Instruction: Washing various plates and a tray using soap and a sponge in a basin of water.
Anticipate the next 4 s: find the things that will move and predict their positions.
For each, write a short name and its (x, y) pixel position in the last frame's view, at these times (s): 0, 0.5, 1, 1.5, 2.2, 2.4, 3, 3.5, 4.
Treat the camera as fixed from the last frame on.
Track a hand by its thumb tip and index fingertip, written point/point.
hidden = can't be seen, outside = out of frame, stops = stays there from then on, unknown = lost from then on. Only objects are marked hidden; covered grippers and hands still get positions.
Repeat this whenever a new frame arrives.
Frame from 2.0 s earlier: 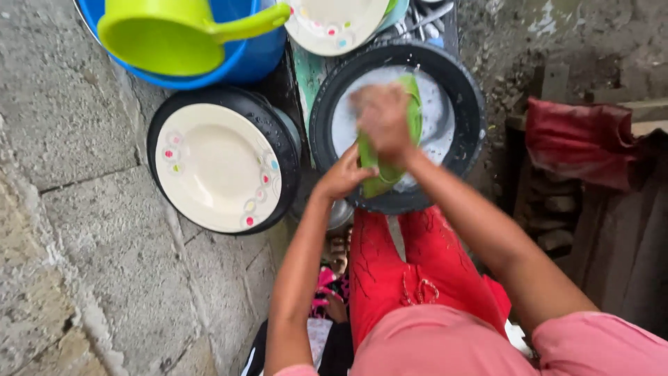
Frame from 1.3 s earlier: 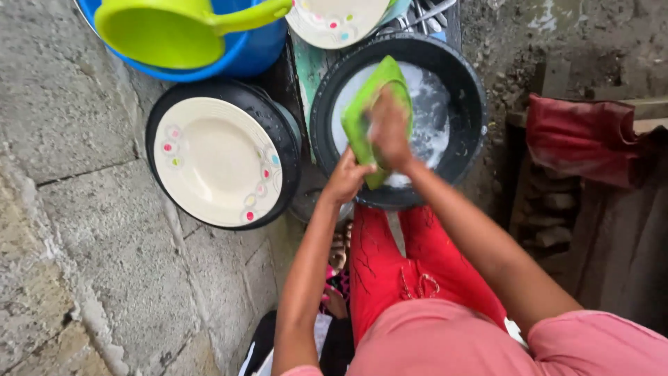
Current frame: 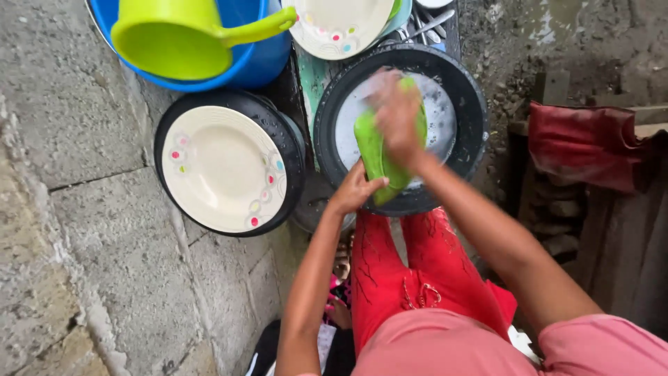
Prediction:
green square plastic plate: (386, 144) (367, 132) (401, 131) (401, 130) (235, 173) (233, 169) (226, 169) stops
cream plate with colored dots: (340, 15) (340, 15) (340, 15) (340, 15) (340, 15) (339, 14) (369, 80) (352, 120) (397, 139)
dark green sponge: hidden (409, 141) hidden hidden (401, 163) (401, 163) (401, 163) (406, 157) hidden
left hand: (389, 179)/(386, 157) (373, 171)/(366, 150) (390, 177)/(389, 155) (370, 196)/(405, 179) (267, 222)/(274, 195) (287, 212)/(269, 188) (391, 172)/(339, 150) (367, 158)/(349, 137) (384, 180)/(380, 143)
right hand: (381, 105)/(389, 71) (409, 140)/(411, 127) (411, 85)/(400, 71) (432, 82)/(425, 81) (386, 22)/(403, 22) (376, 24)/(389, 32) (427, 106)/(437, 101) (403, 170)/(406, 146) (374, 130)/(373, 99)

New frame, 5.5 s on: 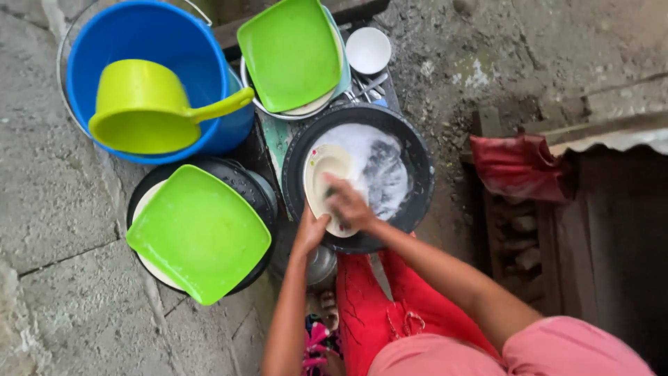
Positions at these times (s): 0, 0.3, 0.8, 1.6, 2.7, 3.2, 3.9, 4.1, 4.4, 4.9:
cream plate with colored dots: (332, 188) (360, 201) (352, 191) (324, 188) (342, 190) (347, 192) (348, 188) (344, 192) (339, 196) (344, 191)
dark green sponge: (333, 196) hidden hidden (362, 168) hidden hidden hidden hidden hidden hidden
left hand: (330, 214)/(315, 185) (343, 222)/(332, 191) (345, 220)/(332, 183) (326, 214)/(310, 188) (343, 218)/(331, 181) (339, 218)/(332, 190) (338, 220)/(327, 188) (340, 216)/(326, 180) (336, 221)/(329, 180) (335, 213)/(333, 192)
right hand: (338, 192)/(328, 177) (324, 174)/(319, 162) (335, 147)/(336, 157) (364, 168)/(361, 161) (354, 138)/(347, 124) (367, 133)/(367, 131) (320, 172)/(312, 158) (341, 143)/(339, 143) (354, 147)/(351, 138) (325, 170)/(323, 171)

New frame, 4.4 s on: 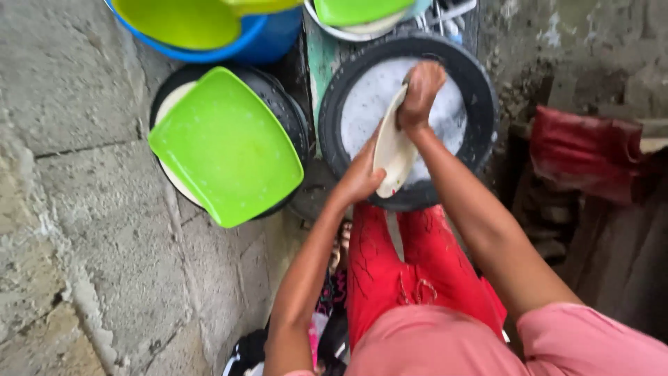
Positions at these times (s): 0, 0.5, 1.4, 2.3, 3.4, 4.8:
cream plate with colored dots: (396, 142) (400, 138) (401, 136) (398, 132) (392, 106) (385, 124)
left hand: (379, 169)/(383, 120) (378, 159)/(381, 135) (382, 158)/(377, 113) (387, 158)/(384, 116) (358, 120)/(368, 120) (370, 154)/(364, 125)
right hand: (415, 85)/(413, 75) (380, 107)/(375, 108) (381, 98)/(372, 70) (432, 59)/(431, 59) (369, 142)/(368, 111) (382, 126)/(381, 108)

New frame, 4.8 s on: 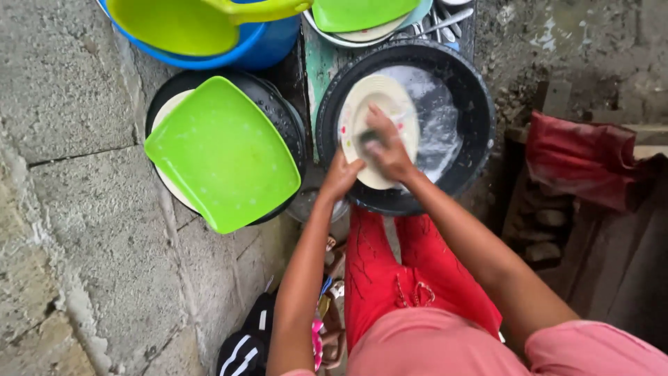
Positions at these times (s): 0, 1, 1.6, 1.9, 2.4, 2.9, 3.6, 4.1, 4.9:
cream plate with colored dots: (379, 131) (383, 148) (364, 119) (369, 119) (409, 148) (395, 142) (390, 130) (395, 136) (374, 133)
dark green sponge: (368, 140) hidden hidden (365, 134) (402, 115) (403, 110) (386, 98) (388, 111) (390, 128)
left hand: (364, 161)/(358, 132) (366, 177)/(362, 149) (336, 131)/(343, 133) (346, 126)/(354, 132) (377, 161)/(377, 139) (374, 163)/(367, 126) (374, 156)/(361, 116) (376, 164)/(368, 125) (365, 157)/(350, 117)
right hand: (376, 133)/(375, 115) (382, 91)/(388, 88) (367, 158)/(364, 130) (363, 168)/(360, 135) (363, 141)/(363, 126) (374, 110)/(359, 99) (374, 106)/(379, 81) (372, 105)/(371, 104) (384, 128)/(391, 119)

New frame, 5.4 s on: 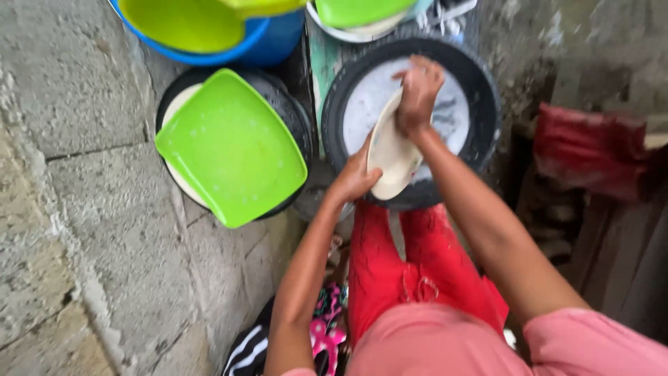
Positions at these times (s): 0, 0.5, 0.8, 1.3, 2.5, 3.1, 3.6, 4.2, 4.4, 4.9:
cream plate with colored dots: (396, 144) (400, 140) (376, 124) (405, 142) (393, 126) (404, 140) (384, 129) (385, 116) (396, 132) (405, 112)
dark green sponge: hidden hidden hidden (363, 130) (358, 139) (363, 125) (403, 118) (396, 139) (413, 109) (403, 119)
left hand: (377, 168)/(378, 122) (381, 165)/(379, 133) (366, 154)/(351, 117) (381, 166)/(377, 127) (376, 156)/(364, 120) (385, 165)/(384, 144) (372, 139)/(364, 129) (355, 129)/(363, 126) (367, 137)/(376, 137) (358, 121)/(351, 115)
right hand: (408, 78)/(389, 79) (372, 109)/(378, 111) (415, 116)/(426, 101) (381, 118)/(375, 108) (372, 132)/(371, 119) (368, 119)/(374, 121) (410, 102)/(415, 91) (367, 162)/(366, 128) (383, 144)/(387, 108) (446, 106)/(450, 117)

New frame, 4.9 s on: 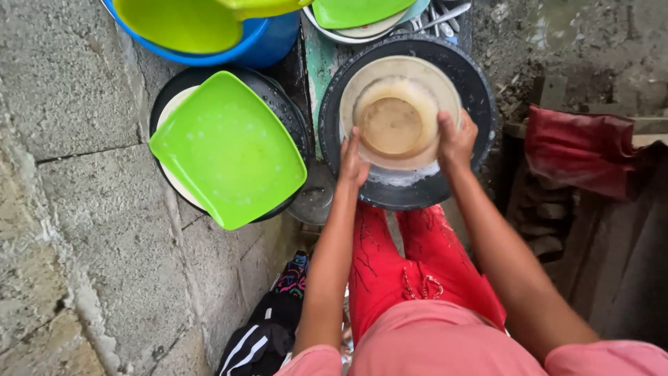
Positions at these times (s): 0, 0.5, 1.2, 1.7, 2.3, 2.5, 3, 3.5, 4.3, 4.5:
cream plate with colored dots: (399, 114) (377, 118) (379, 115) (380, 117) (401, 125) (385, 145) (384, 114) (394, 124) (403, 117) (385, 138)
dark green sponge: (397, 121) (386, 132) hidden hidden hidden hidden hidden hidden hidden hidden
left hand: (353, 123)/(346, 117) (345, 123)/(363, 130) (365, 128)/(375, 138) (370, 132)/(376, 147) (390, 151)/(394, 150) (380, 131)/(380, 126) (352, 119)/(369, 128) (368, 125)/(376, 141) (397, 140)/(388, 138) (372, 121)/(375, 117)
right hand: (439, 108)/(443, 119) (390, 129)/(391, 114) (386, 98)/(389, 67) (393, 89)/(391, 61) (416, 67)/(402, 86) (373, 91)/(377, 102) (381, 131)/(380, 111) (398, 79)/(401, 54) (427, 68)/(421, 74) (378, 86)/(368, 86)

